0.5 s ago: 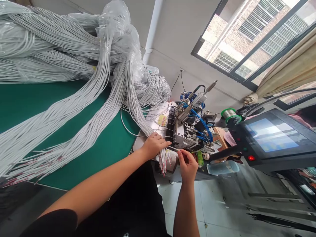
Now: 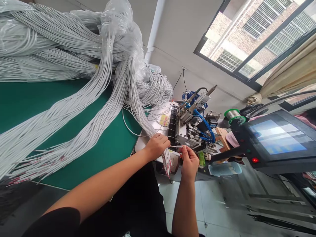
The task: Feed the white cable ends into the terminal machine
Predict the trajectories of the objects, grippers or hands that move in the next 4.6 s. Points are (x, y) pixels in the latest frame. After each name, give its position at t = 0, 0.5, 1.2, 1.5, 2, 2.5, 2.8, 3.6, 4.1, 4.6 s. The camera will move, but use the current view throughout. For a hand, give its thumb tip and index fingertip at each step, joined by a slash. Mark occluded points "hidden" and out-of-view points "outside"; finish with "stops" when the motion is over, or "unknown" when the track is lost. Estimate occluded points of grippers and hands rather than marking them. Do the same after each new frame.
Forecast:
white cable: hidden hidden hidden hidden hidden (176, 155) (177, 148) (176, 148) stops
left hand: (170, 144)/(166, 146) (167, 143)/(168, 145) (167, 145)/(168, 146) (166, 145)/(167, 146) (167, 144)/(171, 143) (169, 148)/(174, 146) (171, 147)/(171, 147) (168, 148)/(172, 148) (168, 145)/(172, 145) (167, 145)/(170, 146)
right hand: (184, 148)/(182, 146) (181, 149)/(179, 148) (179, 147)/(179, 151) (180, 148)/(179, 153) (186, 159)/(184, 161) (177, 159)/(175, 157) (183, 151)/(181, 150) (180, 149)/(179, 151) stops

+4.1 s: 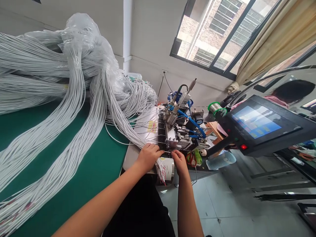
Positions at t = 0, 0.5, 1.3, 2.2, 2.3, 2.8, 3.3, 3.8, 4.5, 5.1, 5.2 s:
right hand: (172, 152)/(173, 157) (172, 153)/(172, 158) (166, 173)/(164, 166) (176, 157)/(174, 154) (177, 156)/(173, 153) (174, 154)/(172, 153) (174, 155)/(171, 152) (175, 155)/(171, 153) (172, 152)/(172, 156) (171, 152)/(172, 157) (172, 153)/(173, 158)

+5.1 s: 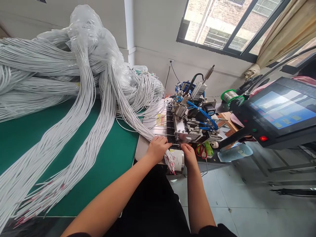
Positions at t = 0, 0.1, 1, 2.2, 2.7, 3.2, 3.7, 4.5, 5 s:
white cable: hidden hidden (175, 152) (177, 147) (177, 144) (176, 144) hidden hidden hidden
right hand: (181, 144)/(182, 149) (182, 145)/(183, 150) (178, 155)/(177, 156) (185, 145)/(183, 146) (182, 144)/(182, 148) (181, 144)/(183, 149) (185, 154)/(185, 154) (184, 145)/(182, 144) (182, 146)/(181, 145)

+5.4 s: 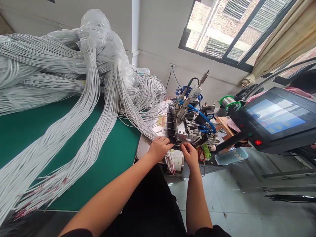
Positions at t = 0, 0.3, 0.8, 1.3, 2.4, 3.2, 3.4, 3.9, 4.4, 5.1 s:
right hand: (181, 146)/(181, 148) (181, 146)/(182, 150) (183, 147)/(182, 151) (185, 154)/(183, 155) (183, 152)/(181, 149) (190, 147)/(187, 145) (189, 147)/(185, 146) (183, 146)/(182, 147) (181, 145)/(182, 149) (186, 149)/(185, 150)

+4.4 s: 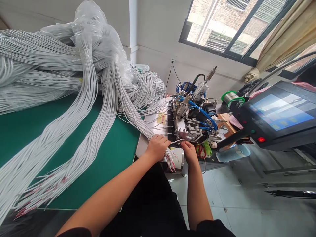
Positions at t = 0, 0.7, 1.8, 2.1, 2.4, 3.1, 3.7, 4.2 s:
right hand: (181, 143)/(182, 147) (187, 147)/(186, 147) (187, 143)/(184, 140) (184, 145)/(183, 143) (182, 144)/(182, 145) (182, 143)/(183, 148) (189, 148)/(188, 153) (173, 155)/(169, 151)

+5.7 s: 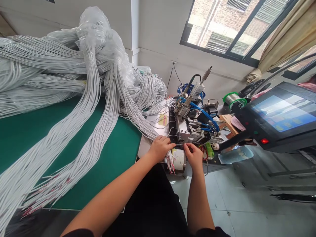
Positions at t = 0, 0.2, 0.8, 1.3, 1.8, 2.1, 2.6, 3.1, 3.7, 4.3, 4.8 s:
white cable: hidden hidden hidden hidden (175, 151) (179, 146) (178, 147) (179, 145) (179, 144) hidden hidden
right hand: (184, 145)/(183, 147) (184, 144)/(183, 147) (183, 145)/(184, 149) (186, 154)/(185, 155) (178, 155)/(175, 153) (185, 147)/(184, 146) (184, 148)/(181, 147) (184, 145)/(183, 147) (183, 144)/(184, 148) (187, 146)/(186, 151) (179, 156)/(175, 153)

